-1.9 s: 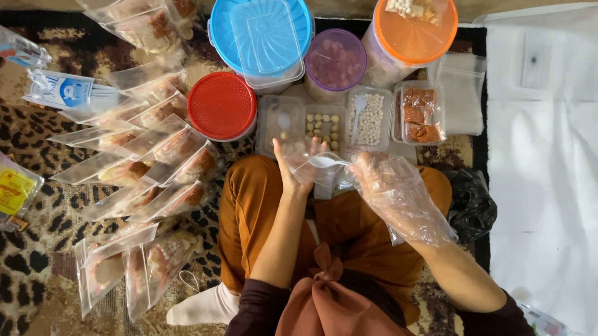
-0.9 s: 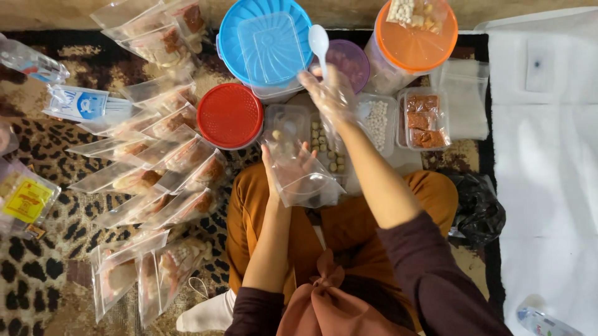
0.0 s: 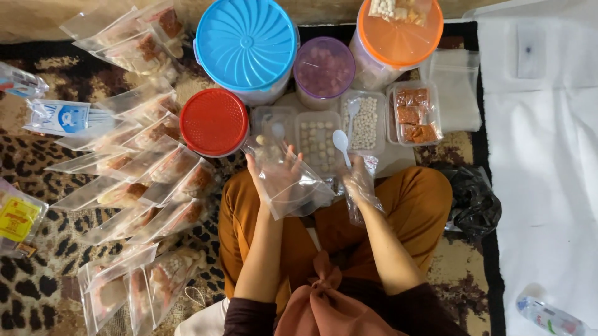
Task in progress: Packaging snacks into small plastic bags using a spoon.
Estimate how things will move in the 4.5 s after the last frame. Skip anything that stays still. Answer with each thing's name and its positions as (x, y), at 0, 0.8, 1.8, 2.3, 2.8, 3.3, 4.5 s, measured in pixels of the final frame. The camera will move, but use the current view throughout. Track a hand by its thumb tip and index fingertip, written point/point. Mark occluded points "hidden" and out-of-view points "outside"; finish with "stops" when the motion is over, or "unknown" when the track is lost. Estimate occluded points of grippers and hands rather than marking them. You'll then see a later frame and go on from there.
white plastic spoon: (344, 149) (353, 134) (333, 132) (322, 130) stops
left hand: (247, 155)/(268, 144) (250, 153)/(272, 144) (250, 155)/(271, 143) (251, 157)/(272, 146) (250, 157)/(272, 150) (263, 164)/(283, 149) (253, 149)/(264, 139)
right hand: (333, 164)/(341, 161) (341, 152)/(348, 152) (324, 171)/(322, 158) (334, 148)/(328, 131) (334, 155)/(329, 142) (285, 248)/(285, 207) (299, 224)/(292, 214)

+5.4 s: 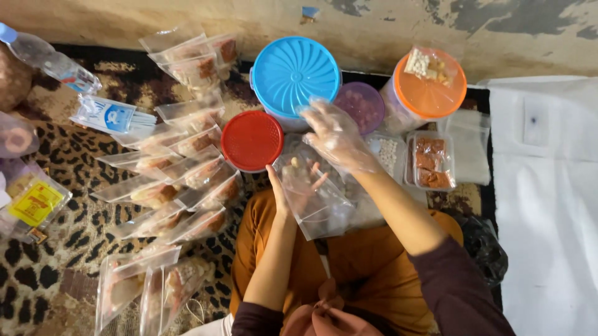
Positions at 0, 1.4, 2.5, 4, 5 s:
round blue lid: (296, 77) (329, 34) (439, 70) stops
left hand: (273, 167)/(287, 160) (266, 161)/(293, 153) (271, 161)/(295, 150) (278, 157)/(303, 151) (279, 153)/(304, 148)
right hand: (308, 139)/(303, 118) (367, 55)/(365, 66) (290, 80)/(283, 61) (299, 84)/(297, 82) (286, 85)/(284, 76)

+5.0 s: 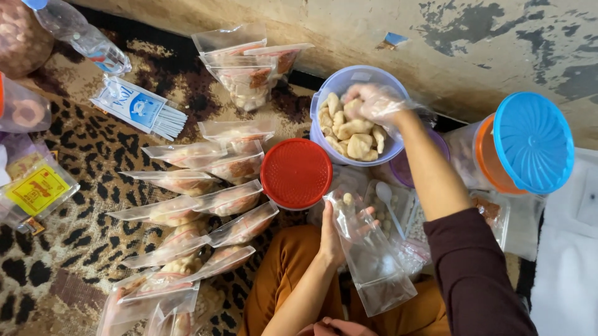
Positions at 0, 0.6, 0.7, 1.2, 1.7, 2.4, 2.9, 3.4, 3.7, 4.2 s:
long pale snack piece: hidden hidden hidden hidden hidden (349, 106) (349, 92) (356, 107) (386, 166) outside
left hand: (327, 198)/(352, 193) (327, 200)/(353, 196) (327, 200)/(352, 195) (327, 199)/(351, 194) (328, 199)/(352, 194) (327, 199)/(350, 194) (326, 199)/(352, 193) (326, 199)/(351, 194) (324, 199)/(347, 194) (321, 211)/(347, 212)
right hand: (349, 118)/(346, 106) (319, 135)/(323, 117) (324, 130)/(327, 116) (359, 109)/(349, 101) (346, 101)/(345, 103) (352, 104)/(355, 100) (365, 94)/(356, 76) (357, 88)/(364, 89) (399, 166)/(394, 159) outside

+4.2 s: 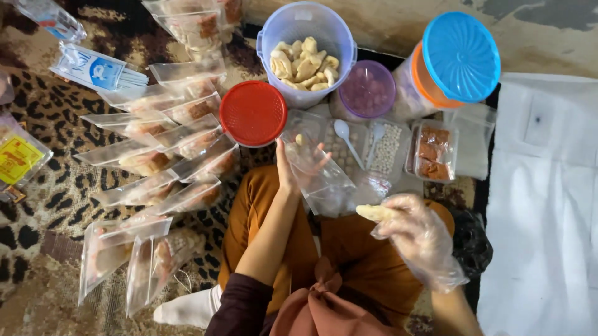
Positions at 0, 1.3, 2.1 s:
clear zip bag: (316, 174) (347, 208) (355, 220)
long pale snack piece: (376, 213) (382, 237) (354, 199)
left hand: (278, 139)/(303, 139) (307, 170)/(315, 165) (320, 175)/(333, 161)
right hand: (383, 225)/(381, 235) (385, 257)/(384, 253) (367, 239)/(360, 230)

